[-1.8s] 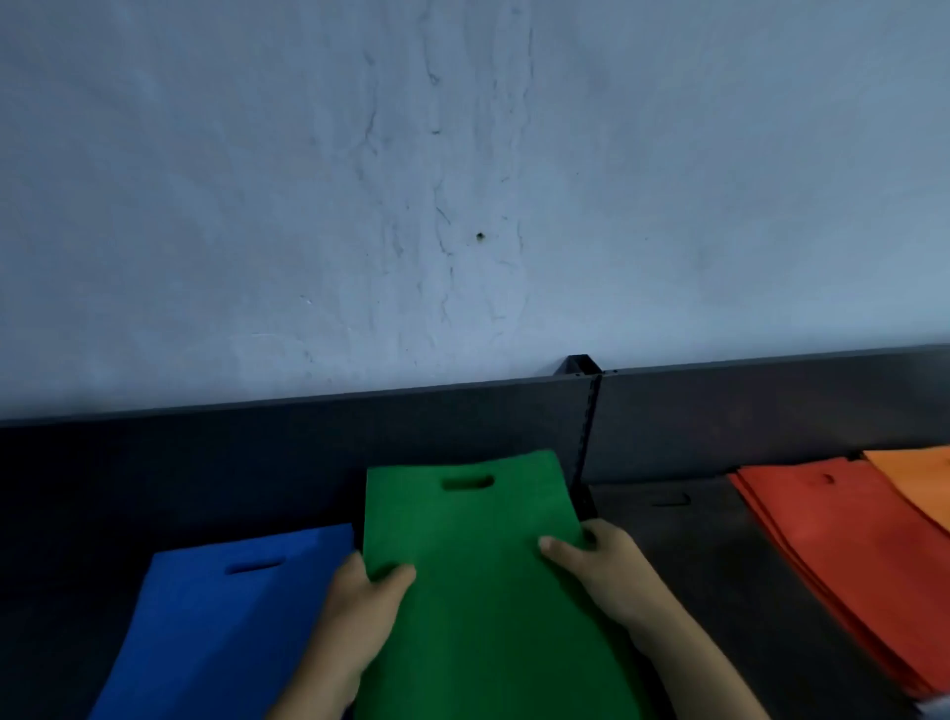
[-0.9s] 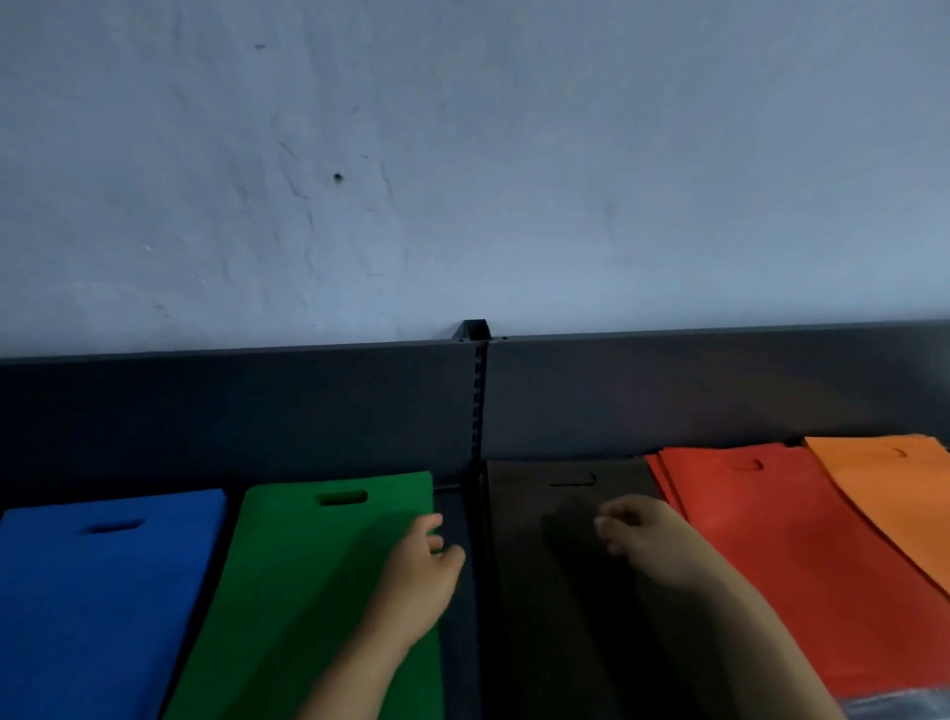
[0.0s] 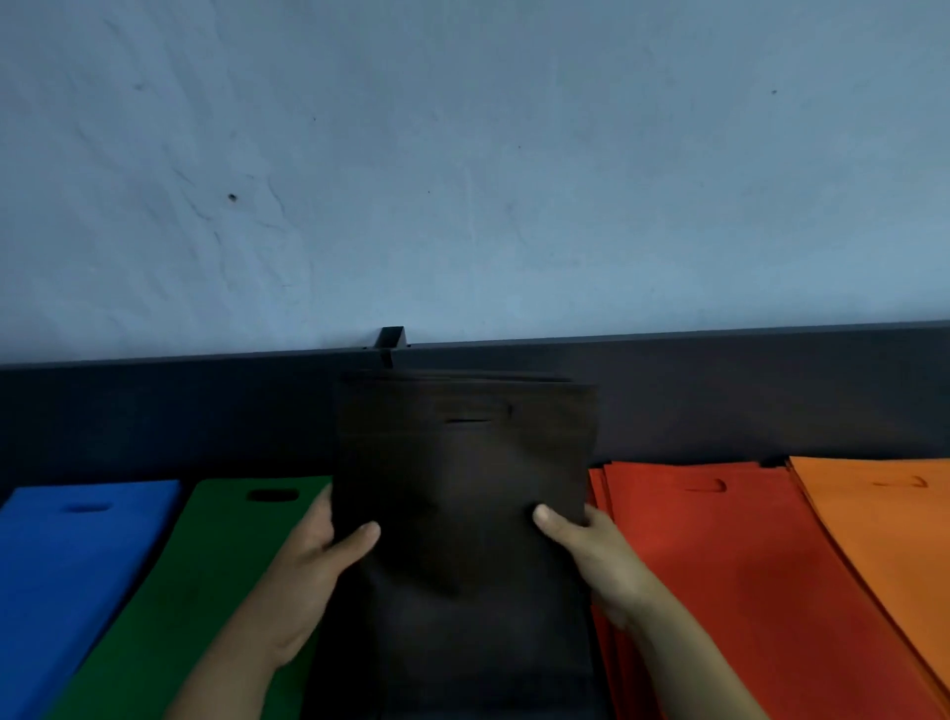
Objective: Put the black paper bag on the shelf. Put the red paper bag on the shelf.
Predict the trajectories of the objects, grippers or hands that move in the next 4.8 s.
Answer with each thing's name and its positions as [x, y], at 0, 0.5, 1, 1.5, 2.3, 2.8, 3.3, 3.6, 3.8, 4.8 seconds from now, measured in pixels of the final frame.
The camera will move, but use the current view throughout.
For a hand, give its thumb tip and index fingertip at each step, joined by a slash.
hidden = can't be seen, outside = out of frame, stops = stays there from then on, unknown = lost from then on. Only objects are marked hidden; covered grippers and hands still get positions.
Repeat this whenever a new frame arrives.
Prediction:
stack of black bags: [460, 549] [448, 477] [431, 493] [431, 604] [465, 549] stops
stack of red bags: [750, 591] [750, 591] [750, 591] [750, 591] [750, 591] [718, 588] [709, 579] [698, 583] [700, 577] [677, 563]
left hand: [382, 535]/[379, 479] [404, 514]/[375, 475] [387, 516]/[368, 477] [387, 574]/[377, 563] [582, 560]/[573, 528] [637, 559]/[611, 546] [649, 580]/[636, 538] [644, 584]/[629, 539] [646, 578]/[632, 531] [658, 585]/[606, 526]
right hand: [528, 506]/[526, 499] [515, 503]/[522, 492] [512, 501]/[517, 501] [518, 569]/[526, 580] [697, 539]/[694, 525] [744, 569]/[741, 582] [750, 566]/[749, 581] [744, 569]/[741, 580] [745, 570]/[742, 581] [748, 532]/[760, 527]

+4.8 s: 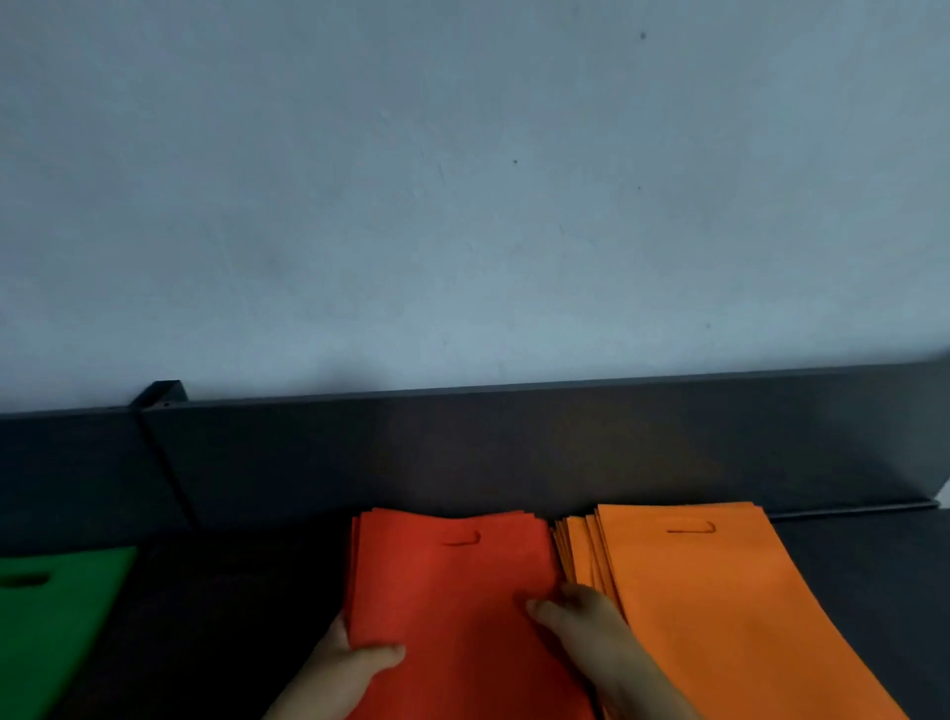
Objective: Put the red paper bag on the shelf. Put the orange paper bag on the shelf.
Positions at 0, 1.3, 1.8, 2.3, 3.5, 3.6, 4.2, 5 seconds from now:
stack of red bags: [463, 631] [438, 604] [461, 547] [466, 579] [467, 572] [468, 575] [456, 628] [456, 639]
left hand: [409, 668]/[390, 595] [388, 607]/[354, 531] [421, 580]/[384, 523] [397, 560]/[358, 520] [406, 573]/[371, 541] [401, 571]/[368, 545] [386, 617]/[376, 632] [399, 626]/[351, 637]
right hand: [524, 594]/[558, 582] [501, 578]/[500, 561] [498, 586]/[518, 530] [555, 565]/[557, 536] [540, 565]/[539, 558] [527, 554]/[535, 558] [527, 555]/[530, 594] [515, 603]/[531, 597]

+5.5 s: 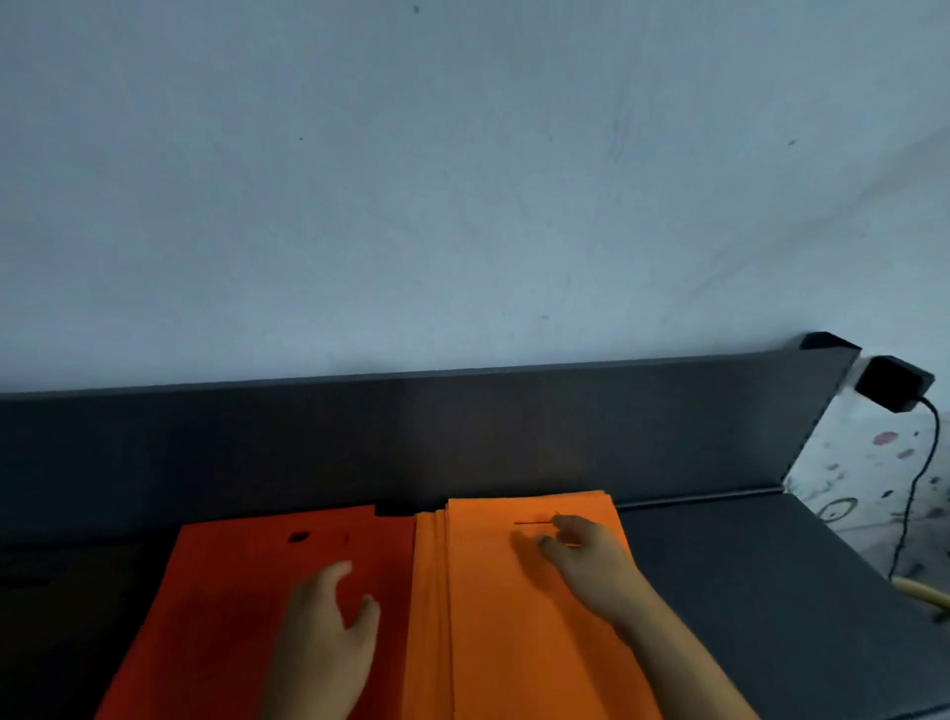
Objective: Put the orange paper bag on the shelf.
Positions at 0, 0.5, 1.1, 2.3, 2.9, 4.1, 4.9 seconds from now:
stack of orange bags: [534, 624] [559, 604] [519, 598] [542, 503] [531, 529] [521, 594] [508, 599]
left hand: [370, 604]/[351, 568] [471, 604]/[443, 571] [456, 591]/[431, 575] [461, 508]/[430, 467] [453, 524]/[416, 486] [423, 584]/[424, 583] [452, 613]/[416, 576]
right hand: [539, 533]/[555, 513] [606, 554]/[619, 576] [577, 550]/[595, 589] [586, 487]/[590, 477] [594, 516]/[583, 507] [564, 517]/[561, 530] [555, 580]/[551, 560]

